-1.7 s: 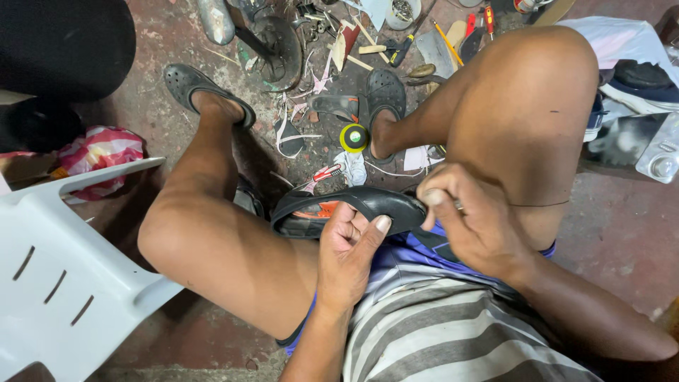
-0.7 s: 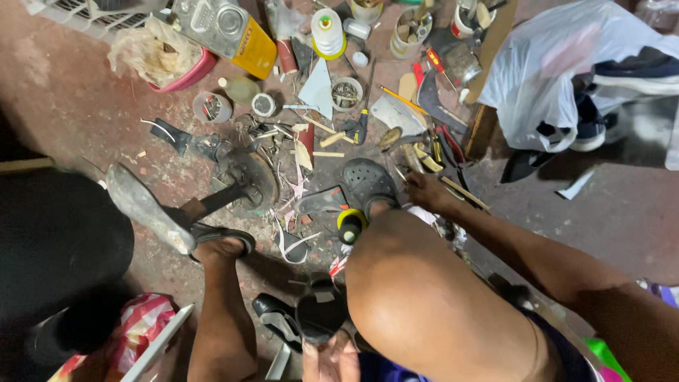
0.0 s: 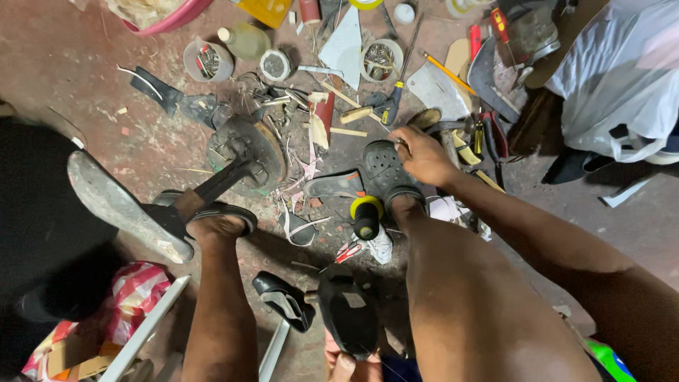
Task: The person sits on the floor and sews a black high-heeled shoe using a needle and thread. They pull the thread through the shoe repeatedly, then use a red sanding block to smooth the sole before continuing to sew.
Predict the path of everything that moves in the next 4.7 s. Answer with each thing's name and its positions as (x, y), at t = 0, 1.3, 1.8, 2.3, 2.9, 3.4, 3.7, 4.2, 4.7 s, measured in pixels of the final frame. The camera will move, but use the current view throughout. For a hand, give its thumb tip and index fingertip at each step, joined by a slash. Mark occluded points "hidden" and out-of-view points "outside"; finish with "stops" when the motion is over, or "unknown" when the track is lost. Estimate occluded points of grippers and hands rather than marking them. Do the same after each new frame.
black heeled shoe: (348, 313) (346, 329) (353, 331) (363, 317) (346, 319) (370, 362) outside outside outside
red sandpaper piece: (321, 117) (321, 117) (321, 117) (326, 111) (354, 149) (574, 292) outside outside outside
small brass-handled awl: (386, 129) (347, 131) stops
left hand: (190, 195)/(205, 183) (193, 197)/(211, 184) (193, 194)/(209, 183) (239, 233)/(250, 219) (368, 354)/(360, 326) outside/(418, 372) outside/(462, 381) outside outside
right hand: (398, 148)/(393, 136) (421, 196)/(421, 186) (399, 178)/(397, 164) (344, 152)/(328, 144) (378, 174)/(384, 158) (546, 302)/(536, 283) (536, 381)/(518, 350) outside outside/(527, 381)

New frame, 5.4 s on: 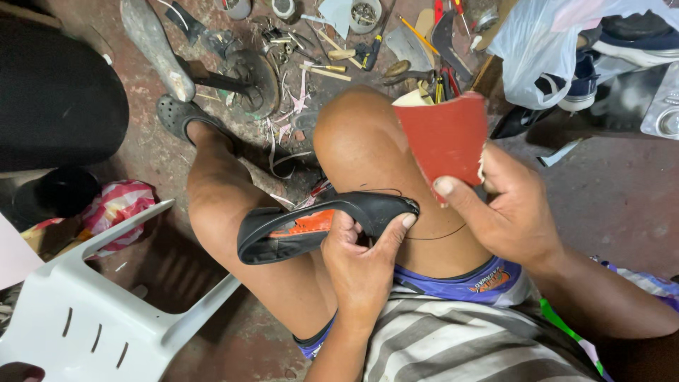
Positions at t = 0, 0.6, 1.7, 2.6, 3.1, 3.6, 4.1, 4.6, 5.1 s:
black heeled shoe: (327, 223) (323, 223) (328, 221) (325, 220) (307, 244) (317, 243) (310, 243) (322, 243) (332, 245)
red sandpaper piece: (446, 138) (401, 161) (400, 158) (450, 135) (418, 156) (392, 172) stops
black sewing thread: (435, 236) (420, 233) (418, 233) (436, 237) (389, 201) (484, 217) (468, 232) (443, 239) (436, 242)
left hand: (408, 214)/(390, 204) (408, 213)/(390, 204) (410, 213)/(392, 204) (398, 222)/(380, 209) (403, 239)/(381, 233) (383, 264)/(367, 249) (355, 259)/(343, 241) (329, 253)/(334, 223) (324, 248)/(332, 228)
right hand: (438, 185)/(435, 160) (419, 195)/(422, 171) (421, 193)/(425, 172) (472, 164)/(485, 127) (422, 234)/(419, 221) (398, 250)/(402, 245) (394, 249)/(412, 258) (348, 264)/(343, 248) (345, 249)/(331, 229)

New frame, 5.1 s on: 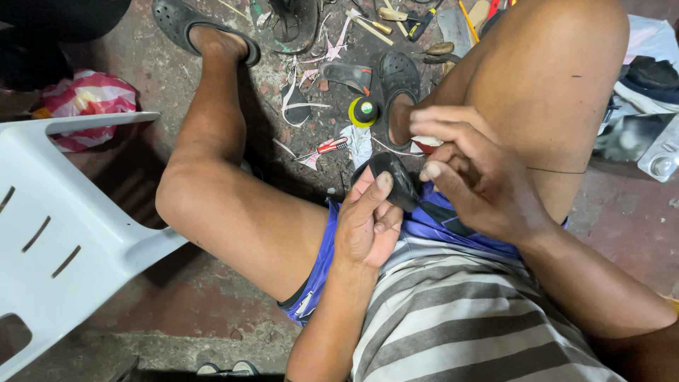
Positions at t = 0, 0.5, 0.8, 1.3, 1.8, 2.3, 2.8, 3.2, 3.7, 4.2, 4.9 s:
black heeled shoe: (388, 178) (403, 189) (409, 194) (396, 194) (396, 200) (402, 203) (408, 205) (385, 203) (391, 205) (398, 200) (363, 218)
black sewing thread: (552, 171) (583, 181) (591, 186) (575, 183) (590, 185) (567, 190) (572, 190) (563, 185) (553, 178) (565, 178) (580, 184)
left hand: (381, 178)/(392, 161) (368, 200)/(404, 168) (366, 214)/(406, 182) (390, 209)/(394, 184) (412, 219)/(404, 187) (403, 223)/(400, 190) (406, 227)/(400, 193) (423, 236)/(399, 201) (429, 237)/(414, 222) (407, 209)/(407, 200) (445, 224)/(436, 217)
right hand: (429, 171)/(418, 147) (459, 206)/(454, 213) (488, 193)/(468, 212) (450, 211)/(441, 194) (461, 202)/(464, 201) (451, 224)/(458, 219) (456, 225)/(456, 220) (458, 225)/(456, 219) (453, 233)/(451, 223) (464, 196)/(452, 176) (461, 207)/(472, 204)

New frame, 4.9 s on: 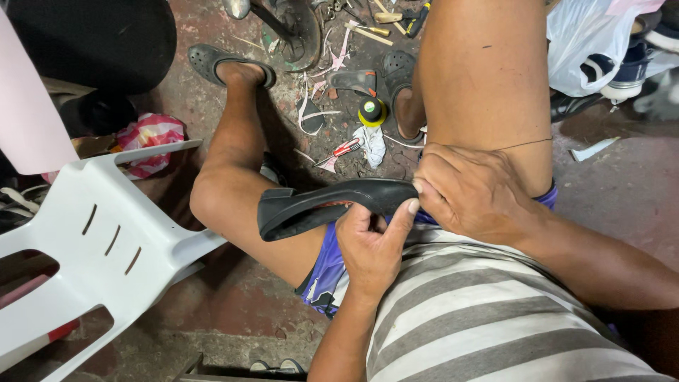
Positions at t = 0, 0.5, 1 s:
black heeled shoe: (337, 204) (355, 192) (352, 193)
black sewing thread: (518, 145) (508, 145) (499, 143)
left hand: (411, 202)/(404, 197) (401, 199)/(395, 193) (399, 195)/(394, 190)
right hand: (418, 183)/(427, 179) (419, 191)/(420, 180) (420, 196)/(409, 185)

